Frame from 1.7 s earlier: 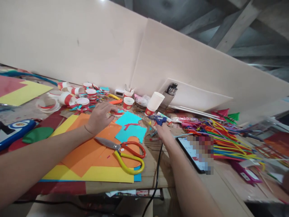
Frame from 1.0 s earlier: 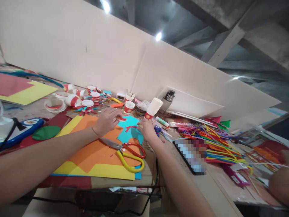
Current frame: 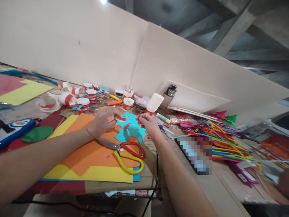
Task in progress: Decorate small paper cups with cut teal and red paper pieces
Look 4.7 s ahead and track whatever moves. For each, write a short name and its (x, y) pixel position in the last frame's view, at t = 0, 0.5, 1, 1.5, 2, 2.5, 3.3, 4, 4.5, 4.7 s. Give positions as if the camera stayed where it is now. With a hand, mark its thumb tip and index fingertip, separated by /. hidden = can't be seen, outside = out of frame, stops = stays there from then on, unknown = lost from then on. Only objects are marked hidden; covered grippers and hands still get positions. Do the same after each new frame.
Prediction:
cut-down paper cup base with teal and red strips: (120, 118) (123, 122) (123, 123) (123, 123) (123, 120) (125, 125) (126, 131) (126, 127) (126, 118) (127, 122)
red paper strip: (138, 117) (134, 119) (127, 122) (128, 122) (131, 126) (134, 129) (135, 131) (136, 132) (135, 118) (136, 118)
left hand: (116, 117)/(120, 117) (119, 120)/(123, 123) (119, 122)/(123, 124) (119, 121)/(123, 123) (123, 121)/(126, 118) (127, 126)/(127, 121) (128, 132)/(128, 126) (128, 127)/(128, 122) (127, 119)/(126, 116) (124, 112)/(125, 117)
right hand: (138, 118)/(139, 120) (136, 121)/(132, 120) (130, 123)/(126, 123) (129, 124)/(125, 124) (131, 123)/(131, 113) (138, 115)/(133, 118) (131, 122)/(131, 126) (137, 114)/(136, 115) (127, 120)/(129, 121) (130, 121)/(131, 124)

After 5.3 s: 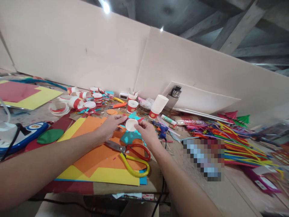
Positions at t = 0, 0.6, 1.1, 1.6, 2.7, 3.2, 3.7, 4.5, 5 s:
blue hot glue gun: (162, 128) (162, 128) (162, 128) (162, 128) (162, 128) (160, 124) (160, 125) (154, 117) (153, 118)
cut-down paper cup base with teal and red strips: (132, 125) (132, 125) (133, 125) (133, 125) (130, 122) (126, 116) (120, 118) stops
left hand: (130, 116)/(129, 121) (130, 117)/(129, 118) (129, 117)/(129, 118) (131, 118)/(131, 123) (132, 123)/(130, 122) (128, 117)/(125, 116) (127, 120)/(125, 116) (125, 118)/(123, 116) (124, 119)/(124, 117)
right hand: (135, 125)/(136, 128) (135, 125)/(137, 128) (136, 125)/(137, 127) (136, 124)/(137, 127) (138, 121)/(137, 121) (158, 125)/(163, 127) (159, 128)/(160, 125) (152, 126)/(152, 123) (151, 127)/(150, 122)

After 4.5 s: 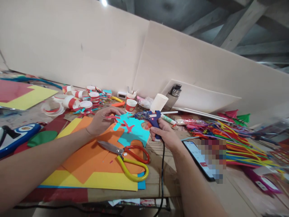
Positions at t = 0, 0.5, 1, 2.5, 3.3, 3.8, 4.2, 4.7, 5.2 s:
blue hot glue gun: (153, 118) (152, 118) (152, 118) (160, 128) stops
cut-down paper cup base with teal and red strips: (116, 119) (116, 119) (116, 119) (121, 118) (122, 118) (122, 119) (120, 122) (120, 123) (123, 125)
red paper strip: (131, 128) (131, 128) (131, 128) hidden hidden hidden (134, 122) (139, 122) (132, 124)
left hand: (122, 119)/(120, 116) (121, 120)/(121, 117) (122, 120)/(120, 117) (121, 119)/(119, 115) (122, 120)/(120, 116) (122, 120)/(120, 116) (123, 123)/(122, 119) (123, 125)/(123, 121) (124, 125)/(122, 120)
right hand: (151, 127)/(151, 124) (149, 128)/(149, 122) (150, 128)/(150, 123) (128, 132)/(128, 133) (129, 132)/(129, 131) unknown

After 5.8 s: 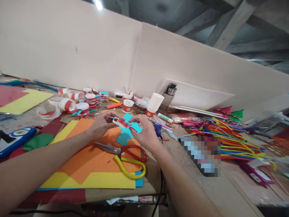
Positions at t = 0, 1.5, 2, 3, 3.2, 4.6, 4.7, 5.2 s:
cut-down paper cup base with teal and red strips: (121, 122) (123, 116) (124, 117) (123, 117) (123, 116) (117, 125) stops
red paper strip: (127, 125) (132, 120) (134, 122) (134, 120) (134, 121) (124, 135) (124, 135) (123, 131)
right hand: (132, 128)/(130, 124) (134, 118)/(130, 121) (138, 114)/(132, 121) (138, 115)/(133, 120) (138, 115)/(132, 121) (153, 128)/(156, 128) (155, 128)/(156, 128) (137, 129)/(135, 117)

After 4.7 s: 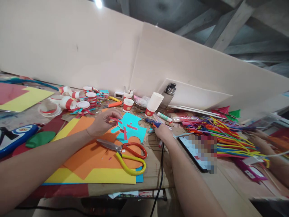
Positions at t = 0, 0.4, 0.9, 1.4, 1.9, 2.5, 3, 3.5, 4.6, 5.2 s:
blue hot glue gun: (155, 124) (159, 125) (159, 125) (159, 125) (159, 125) (158, 122) (165, 109) (153, 114) (149, 116) (149, 116)
red paper strip: (125, 133) (125, 129) (125, 126) (125, 137) (127, 134) (125, 137) (123, 132) (122, 136) (121, 133) (121, 134)
right hand: (155, 127)/(156, 126) (139, 127)/(136, 116) (130, 136)/(127, 119) (125, 143)/(121, 125) (146, 120)/(145, 115) (158, 128)/(161, 125) (160, 119)/(166, 115) (148, 123)/(150, 118) (147, 126)/(146, 120) (147, 125)/(146, 121)

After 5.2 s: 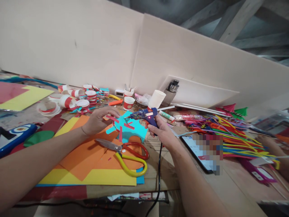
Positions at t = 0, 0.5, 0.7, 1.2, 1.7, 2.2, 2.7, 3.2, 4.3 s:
blue hot glue gun: (150, 115) (150, 116) (160, 116) (155, 121) (160, 125) stops
cut-down paper cup base with teal and red strips: (116, 124) (116, 126) (116, 124) (113, 115) (114, 117) (114, 120) (114, 120) (116, 125) (119, 130)
red paper strip: (121, 134) (119, 137) (120, 134) (118, 123) (119, 126) (118, 129) (118, 129) (118, 135) (118, 141)
red paper strip: (129, 127) (129, 127) (129, 127) (129, 127) (128, 124) (128, 126) (128, 126) (136, 122) (128, 130)
left hand: (119, 120)/(119, 118) (119, 121)/(119, 121) (117, 119)/(119, 118) (115, 114)/(114, 111) (116, 116)/(116, 113) (117, 120)/(117, 115) (117, 120)/(117, 115) (118, 122)/(119, 120) (120, 127)/(121, 124)
right hand: (148, 125)/(147, 120) (148, 124)/(148, 118) (157, 120)/(155, 121) (152, 122)/(154, 120) (132, 123)/(129, 122) (130, 125)/(130, 124) (130, 124)/(131, 125) (137, 120)/(136, 119) (127, 126)/(129, 127)

